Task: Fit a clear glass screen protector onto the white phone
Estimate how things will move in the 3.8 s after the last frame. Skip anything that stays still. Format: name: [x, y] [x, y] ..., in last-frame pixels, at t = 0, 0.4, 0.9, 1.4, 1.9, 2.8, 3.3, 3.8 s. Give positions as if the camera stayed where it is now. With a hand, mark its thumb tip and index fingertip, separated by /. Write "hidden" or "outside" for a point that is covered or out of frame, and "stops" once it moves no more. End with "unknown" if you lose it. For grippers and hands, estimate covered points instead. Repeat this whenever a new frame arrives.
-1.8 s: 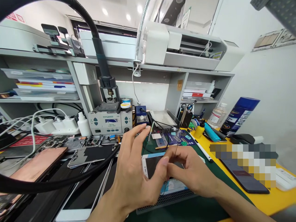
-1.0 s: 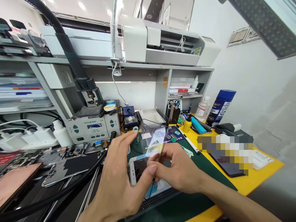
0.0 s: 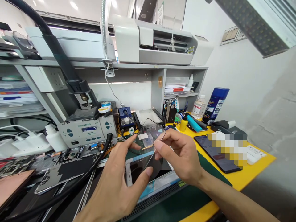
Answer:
clear glass screen protector: [146, 146] [145, 145] [143, 142] [152, 127] [155, 123] [151, 131] [143, 138] [142, 139]
left hand: [144, 164]/[139, 138] [146, 163]/[137, 137] [147, 162]/[132, 135] [136, 158]/[130, 139] [127, 155]/[129, 143] [127, 143]/[127, 139] [144, 157]/[128, 132] [143, 157]/[129, 134]
right hand: [156, 143]/[159, 149] [169, 131]/[162, 141] [150, 141]/[151, 144] [168, 121]/[167, 124] [173, 122]/[169, 123] [164, 123]/[162, 128] [150, 134]/[154, 139] [172, 125]/[156, 134]

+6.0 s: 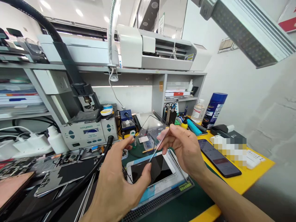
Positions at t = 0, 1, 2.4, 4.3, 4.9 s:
clear glass screen protector: [146, 144] [138, 147] [138, 133] [163, 153] [161, 154]
left hand: [144, 161]/[133, 138] [126, 148]/[141, 144] [124, 144]/[124, 140] [134, 175]/[127, 159] [131, 179]/[122, 164]
right hand: [171, 125]/[162, 136] [173, 128]/[173, 137] [170, 115]/[158, 128] unknown

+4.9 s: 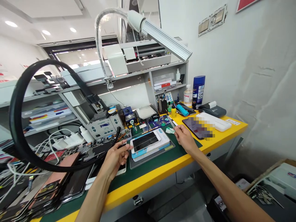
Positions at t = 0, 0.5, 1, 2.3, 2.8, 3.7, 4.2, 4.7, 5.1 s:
green syringe tube: [133, 125] [133, 125] [133, 125] [125, 139] [123, 127] [121, 129] [126, 131] stops
left hand: [130, 144]/[126, 140] [130, 143]/[126, 144] [132, 128]/[130, 129] [120, 137]/[128, 131] [128, 128]/[126, 124] [121, 128]/[118, 135] [128, 133]/[123, 134] stops

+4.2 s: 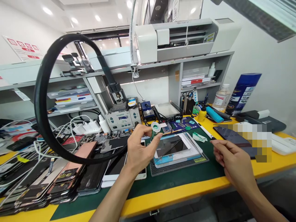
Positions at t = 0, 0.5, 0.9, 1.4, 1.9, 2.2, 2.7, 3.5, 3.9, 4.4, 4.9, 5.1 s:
green tube cap: [188, 128] [188, 128] [188, 128] [188, 128] [185, 126] [182, 123] [176, 118] [161, 128] [162, 129] [160, 129] stops
left hand: [158, 135]/[154, 136] [158, 135]/[153, 137] [158, 135]/[153, 136] [159, 135]/[156, 134] [159, 135]/[158, 131] [158, 136]/[157, 132] [157, 136]/[159, 129] [158, 137]/[160, 130] [157, 138]/[161, 123] [158, 136]/[161, 125] stops
right hand: [211, 140]/[212, 144] [219, 139]/[221, 143] [215, 134]/[213, 137] [199, 128]/[199, 130] [188, 129]/[188, 129] [188, 128]/[192, 132] [177, 118]/[175, 123] [162, 128]/[167, 129] [160, 127]/[168, 129] [160, 126]/[162, 135] [158, 126]/[164, 135] [158, 126]/[165, 134]

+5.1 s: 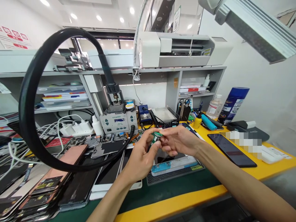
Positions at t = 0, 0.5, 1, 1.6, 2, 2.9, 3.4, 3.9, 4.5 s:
green syringe tube: [155, 140] [156, 140] [157, 142] [156, 140] [156, 149] [144, 152] [141, 144] [144, 142] [146, 139]
green tube cap: [158, 134] [159, 134] [161, 137] [159, 134] [158, 133] [142, 137] [134, 132] [138, 130] [140, 127]
left hand: [160, 142]/[160, 131] [161, 142]/[161, 132] [161, 144]/[163, 133] [161, 141]/[161, 131] [158, 138]/[161, 130] [145, 135]/[152, 143] [136, 129]/[138, 136] [136, 125]/[144, 132] [137, 123]/[148, 128]
right hand: [159, 132]/[165, 141] [161, 133]/[166, 138] [163, 135]/[165, 144] [161, 131]/[165, 144] [167, 121]/[172, 137] [164, 127]/[167, 141] [155, 151]/[153, 159] [149, 161]/[154, 166] [150, 158]/[157, 157]

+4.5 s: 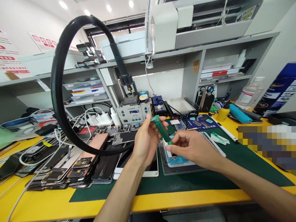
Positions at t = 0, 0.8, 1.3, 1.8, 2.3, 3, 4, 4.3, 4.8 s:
green syringe tube: [162, 130] [164, 129] [165, 128] [168, 126] [168, 127] [167, 126] [163, 123] [168, 123] [167, 123]
green tube cap: [155, 118] [157, 116] [160, 114] [165, 113] [165, 113] [163, 112] [158, 113] [164, 114] [165, 112]
left hand: [152, 113]/[164, 119] [156, 120]/[169, 118] [163, 127]/[171, 119] [172, 126]/[171, 122] [171, 127]/[172, 120] [170, 125]/[169, 122] [169, 123]/[161, 120] [173, 126]/[166, 121] [172, 127]/[163, 122]
right hand: [166, 149]/[175, 150] [167, 147]/[176, 149] [168, 146]/[173, 152] [169, 144]/[177, 153] [168, 147]/[176, 152] [168, 145]/[173, 151] [170, 140]/[172, 145] [172, 138]/[178, 147] [170, 142]/[174, 151]

